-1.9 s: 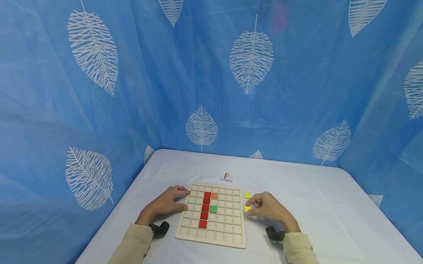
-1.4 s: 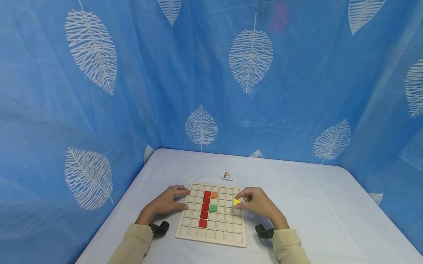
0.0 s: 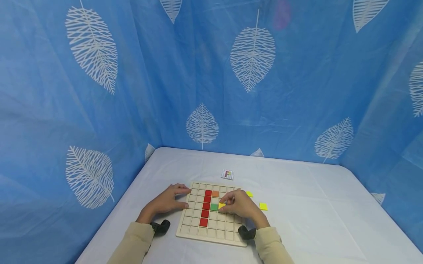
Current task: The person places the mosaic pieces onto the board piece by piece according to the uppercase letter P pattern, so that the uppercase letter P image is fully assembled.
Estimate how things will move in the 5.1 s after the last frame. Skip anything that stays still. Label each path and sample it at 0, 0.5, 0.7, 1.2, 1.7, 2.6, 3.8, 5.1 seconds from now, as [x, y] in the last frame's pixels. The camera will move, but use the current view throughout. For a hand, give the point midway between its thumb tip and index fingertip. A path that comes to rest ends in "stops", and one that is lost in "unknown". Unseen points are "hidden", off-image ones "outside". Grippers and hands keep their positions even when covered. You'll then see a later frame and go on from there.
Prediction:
right hand: [221, 209] [221, 211] [221, 211] [221, 211] [220, 210] [224, 203] [254, 193] [264, 208]

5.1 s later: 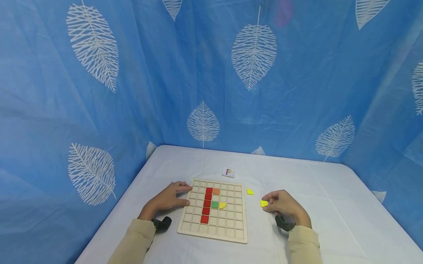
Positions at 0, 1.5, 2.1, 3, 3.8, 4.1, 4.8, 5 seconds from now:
yellow square mosaic piece: [264, 203] [260, 194] [250, 184] [231, 185] [224, 193] [224, 195] stops
right hand: [264, 206] [260, 197] [250, 186] [232, 187] [224, 196] [223, 198] stops

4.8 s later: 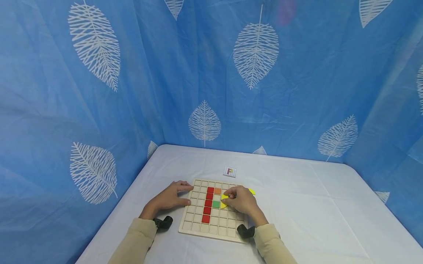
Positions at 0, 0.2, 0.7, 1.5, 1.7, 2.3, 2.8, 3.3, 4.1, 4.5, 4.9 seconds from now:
right hand: [225, 200] [224, 200] [225, 199] [225, 190] [228, 186] [248, 178] [252, 184] [252, 189] [252, 192] stops

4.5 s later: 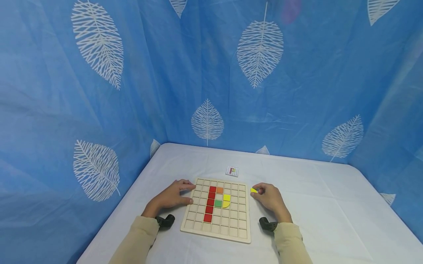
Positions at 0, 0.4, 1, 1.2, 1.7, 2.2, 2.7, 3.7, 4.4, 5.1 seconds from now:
yellow quarter-circle mosaic piece: [254, 191] [254, 191] [253, 191] [253, 189] [251, 186] [244, 185] [237, 182] [227, 188] stops
right hand: [255, 193] [254, 193] [254, 193] [254, 192] [252, 188] [246, 186] [237, 184] [227, 190] stops

